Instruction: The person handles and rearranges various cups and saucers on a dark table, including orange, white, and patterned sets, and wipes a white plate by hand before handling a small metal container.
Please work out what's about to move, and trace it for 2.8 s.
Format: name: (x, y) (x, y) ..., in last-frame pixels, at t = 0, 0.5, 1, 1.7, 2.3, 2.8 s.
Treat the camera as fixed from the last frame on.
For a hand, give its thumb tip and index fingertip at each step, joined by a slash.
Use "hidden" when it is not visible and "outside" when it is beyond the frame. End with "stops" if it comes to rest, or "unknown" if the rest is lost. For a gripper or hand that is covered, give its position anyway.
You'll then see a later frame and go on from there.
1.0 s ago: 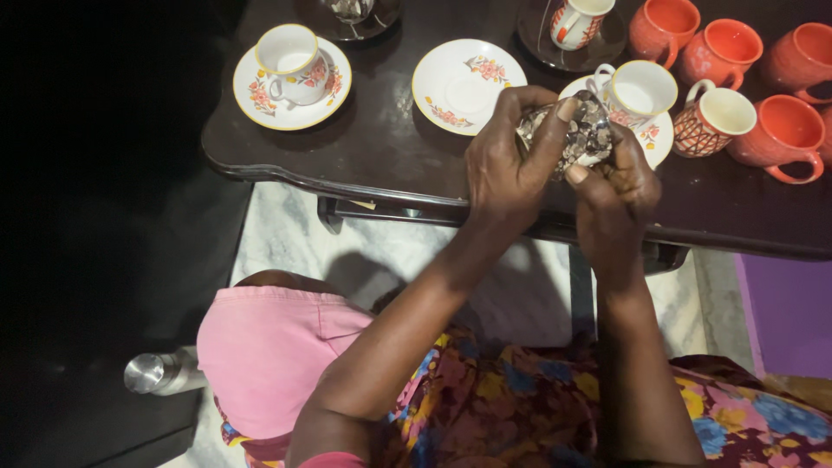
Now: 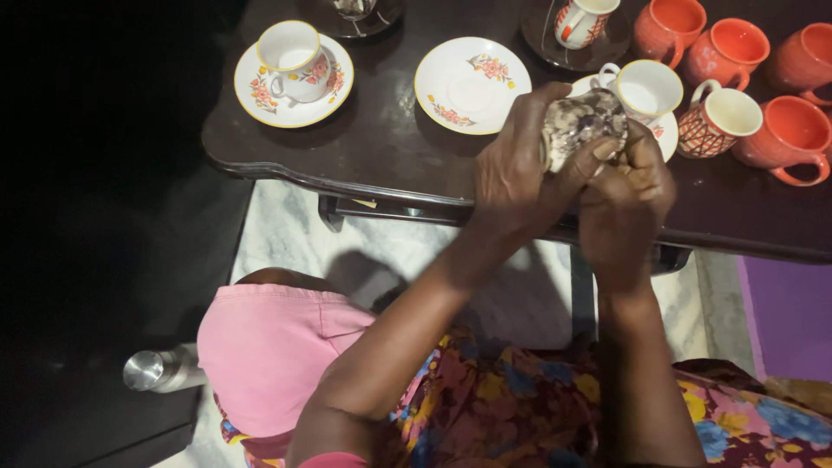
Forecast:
black and white patterned cup: (582, 129) (571, 132) (575, 142) (572, 141) (581, 134) (557, 101)
left hand: (611, 139)/(563, 94) (568, 111)/(553, 109) (566, 107)/(554, 114) (568, 108)/(562, 112) (574, 111)/(564, 106) (448, 73)/(429, 48)
right hand: (600, 166)/(603, 115) (562, 163)/(574, 131) (559, 177)/(573, 125) (590, 166)/(578, 120) (578, 140)/(593, 123) (560, 130)/(573, 103)

